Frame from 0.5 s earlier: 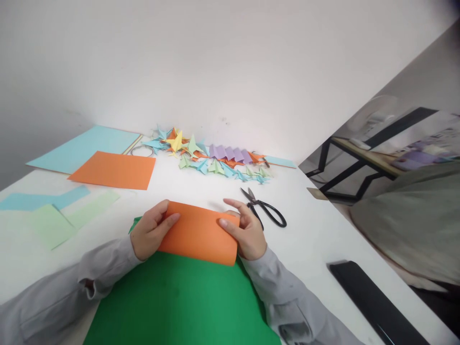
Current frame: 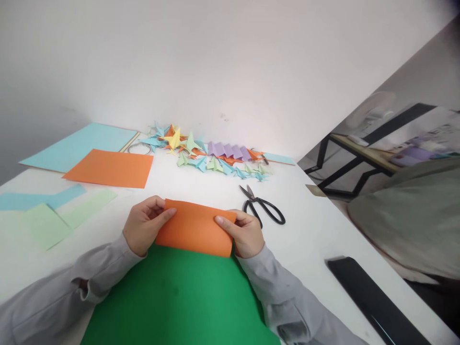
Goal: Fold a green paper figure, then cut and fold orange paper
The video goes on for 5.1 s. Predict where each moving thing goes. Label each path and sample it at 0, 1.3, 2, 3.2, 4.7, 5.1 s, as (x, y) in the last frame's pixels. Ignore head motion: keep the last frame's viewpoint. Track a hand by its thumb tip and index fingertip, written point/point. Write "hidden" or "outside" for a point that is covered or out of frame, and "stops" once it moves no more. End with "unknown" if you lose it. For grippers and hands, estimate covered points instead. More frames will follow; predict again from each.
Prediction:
left hand: (177, 209)/(166, 214) (175, 204)/(175, 205) (172, 202)/(175, 204) (172, 200)/(171, 201) stops

